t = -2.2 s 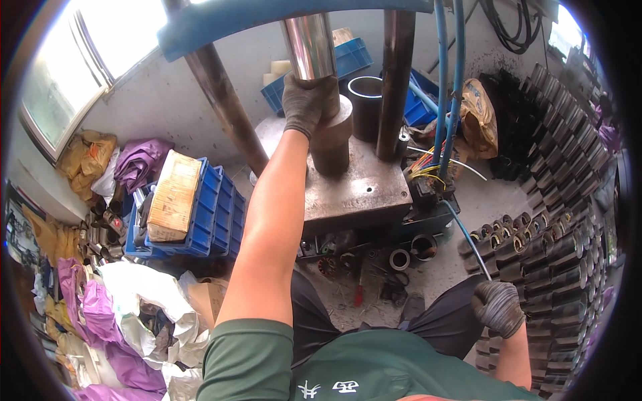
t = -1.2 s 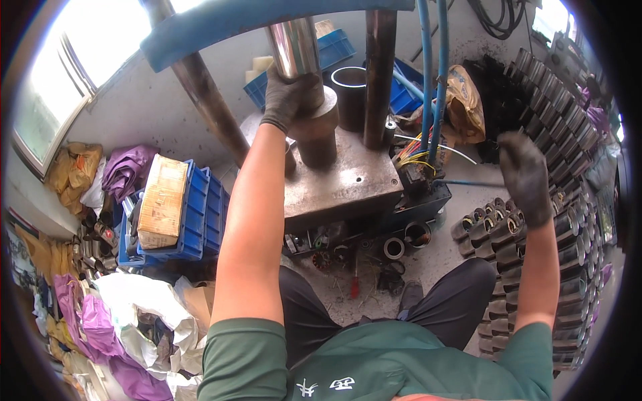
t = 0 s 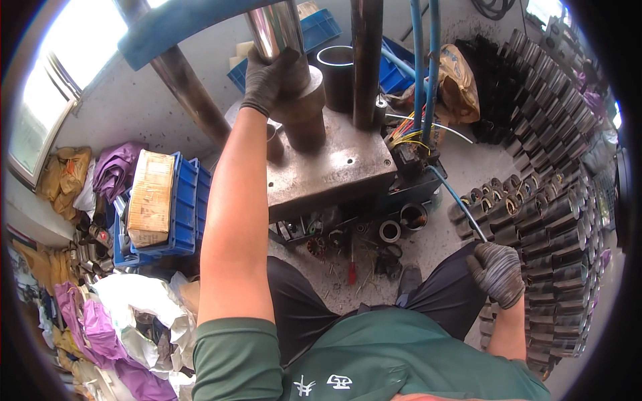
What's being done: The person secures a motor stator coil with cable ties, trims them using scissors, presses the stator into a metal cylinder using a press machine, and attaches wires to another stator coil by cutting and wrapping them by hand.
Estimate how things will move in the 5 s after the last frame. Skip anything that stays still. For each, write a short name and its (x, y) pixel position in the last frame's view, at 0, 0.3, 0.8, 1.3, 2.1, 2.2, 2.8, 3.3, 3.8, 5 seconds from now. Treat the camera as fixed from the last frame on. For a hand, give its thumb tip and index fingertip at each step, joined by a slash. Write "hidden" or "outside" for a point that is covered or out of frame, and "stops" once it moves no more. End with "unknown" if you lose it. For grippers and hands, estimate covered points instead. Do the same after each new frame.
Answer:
shiny steel cylinder housing: (276, 32) (278, 36) (280, 38) (279, 41) (282, 43) (285, 43) (284, 47) hidden hidden (270, 50)
left hand: (295, 52)/(271, 43) (298, 55)/(274, 45) (299, 56)/(269, 47) (303, 61)/(273, 52) (303, 64)/(280, 56) stops
right hand: (471, 260)/(480, 261) (473, 256)/(482, 259) (474, 259)/(482, 260) (480, 254)/(478, 240) (489, 252)/(483, 241) (488, 253)/(483, 244) (491, 246)/(485, 237) (493, 249)/(484, 241) (496, 245)/(485, 234) (478, 68)/(485, 48)

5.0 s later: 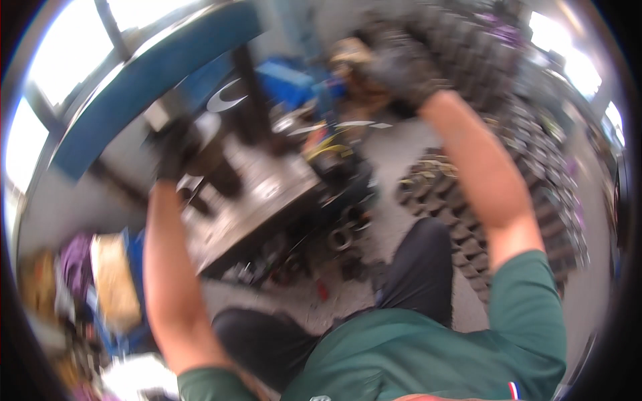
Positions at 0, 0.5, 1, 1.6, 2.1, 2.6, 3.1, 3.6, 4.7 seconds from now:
shiny steel cylinder housing: (167, 112) (180, 177) (235, 200) (196, 213) (161, 230) (189, 210) (212, 193) (383, 233) (566, 278)
dull metal pressing sleeve: hidden hidden hidden (236, 232) (253, 228) (187, 126) stops
blue press lever with ball knob: hidden (382, 123) (394, 174) stops
left hand: (188, 118)/(177, 113) (201, 130)/(177, 119) (266, 157)/(221, 151) (192, 213)/(208, 206) (157, 237)/(166, 205) (188, 212)/(177, 198) (237, 198)/(211, 184) (335, 251)/(337, 218) (298, 257)/(298, 252)
right hand: (354, 57)/(357, 35) (345, 73)/(368, 38) (306, 234)/(307, 191) (230, 249)/(232, 200) (271, 234)/(258, 203) (186, 154)/(194, 124) (221, 159)/(221, 141) (415, 252)/(405, 234) (573, 288)/(569, 285)

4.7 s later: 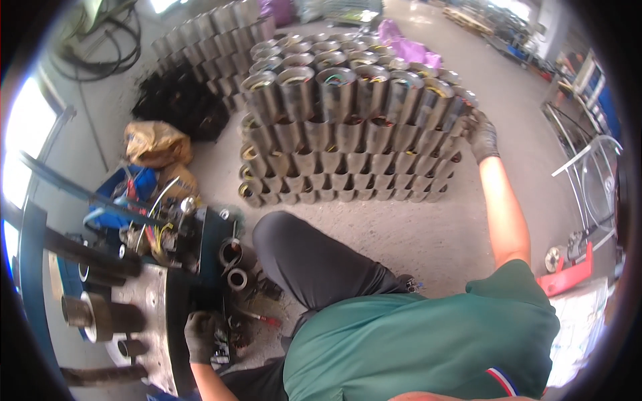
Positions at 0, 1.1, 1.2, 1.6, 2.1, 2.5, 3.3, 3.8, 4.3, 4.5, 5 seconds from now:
copper-wound stator coil with wires: (239, 338) (239, 338) (239, 338) (242, 337) (260, 341) (195, 353) (181, 334) stops
left hand: (213, 321)/(209, 318) (152, 352)/(148, 355) (149, 346)/(148, 351) (149, 348)/(149, 354) (148, 348)/(147, 352) (165, 340)/(160, 337) (189, 333)/(177, 328) (175, 336)/(178, 329) (172, 342)/(176, 333) (172, 340)/(175, 331) (178, 337)/(175, 329)
right hand: (476, 110)/(470, 112) (250, 313)/(244, 312) (259, 318)/(257, 315) (257, 334)/(249, 335) (269, 337)/(261, 338) (218, 331)/(205, 339) (187, 327)/(181, 315) (187, 323)/(181, 316) stops

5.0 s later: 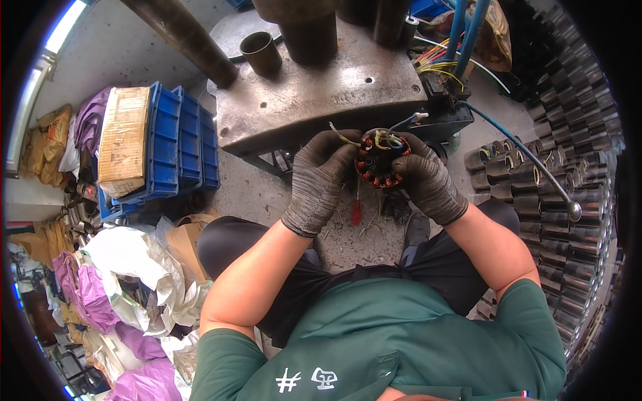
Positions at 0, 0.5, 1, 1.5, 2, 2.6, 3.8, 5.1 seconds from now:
copper-wound stator coil with wires: (381, 158) (381, 159) (377, 162) (375, 164) (374, 164) (372, 164) (376, 152) (366, 147)
left hand: (354, 146)/(359, 135) (368, 158)/(359, 134) (369, 158)/(362, 140) (353, 143)/(357, 143) (361, 152)/(353, 138) (360, 152)/(350, 139) (359, 150)/(353, 139) (308, 107)/(308, 95)
right hand: (398, 162)/(380, 136) (397, 162)/(379, 137) (387, 172)/(378, 139) (384, 174)/(372, 143) (383, 170)/(373, 141) (378, 168)/(373, 144) (382, 163)/(380, 136) (375, 146)/(371, 110)

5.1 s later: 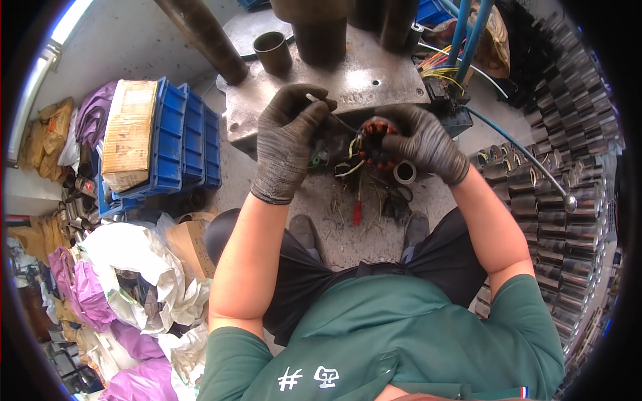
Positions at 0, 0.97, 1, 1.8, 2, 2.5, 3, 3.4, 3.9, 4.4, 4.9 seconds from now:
copper-wound stator coil with wires: (378, 143) (353, 83) stops
left hand: (326, 102)/(325, 91) (307, 66)/(310, 66) (310, 67)/(312, 68) (339, 103)/(348, 87) (345, 99)/(346, 86) (344, 99)/(341, 93) (333, 97)/(329, 90) (322, 100)/(319, 94) (318, 104)/(315, 94) (316, 104)/(302, 92) (364, 112)/(366, 95)
right hand: (385, 144)/(381, 110) (370, 99)/(370, 81) (372, 99)/(370, 81) (368, 103)/(371, 81) (371, 98)/(370, 79) (381, 96)/(375, 89) (381, 107)/(383, 106) (381, 113)/(384, 113) (382, 112)/(385, 112) (380, 112)/(383, 110) (381, 110)/(377, 112)

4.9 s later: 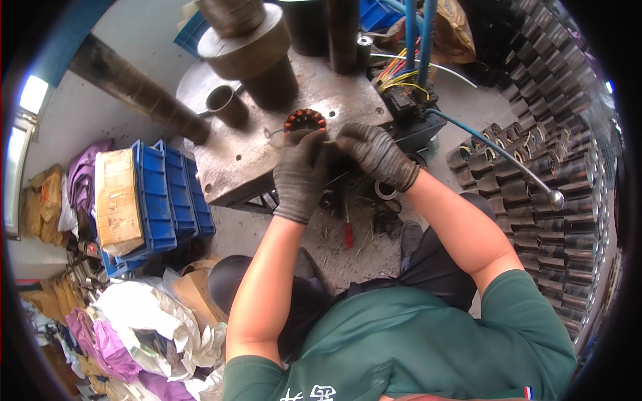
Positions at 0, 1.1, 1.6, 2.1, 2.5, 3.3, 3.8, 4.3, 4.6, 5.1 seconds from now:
left hand: (324, 149)/(321, 132) (310, 145)/(306, 139) (307, 144)/(305, 138) (299, 155)/(296, 152) (290, 152)/(285, 149) (292, 159)/(293, 162) (290, 160)/(295, 161) (293, 156)/(296, 162) (291, 161)/(293, 169) (286, 165)/(290, 170)
right hand: (339, 144)/(336, 145) (321, 149)/(308, 132) (317, 149)/(305, 131) (311, 151)/(303, 136) (307, 150)/(301, 135) (304, 151)/(302, 134) (305, 153)/(303, 138) stops

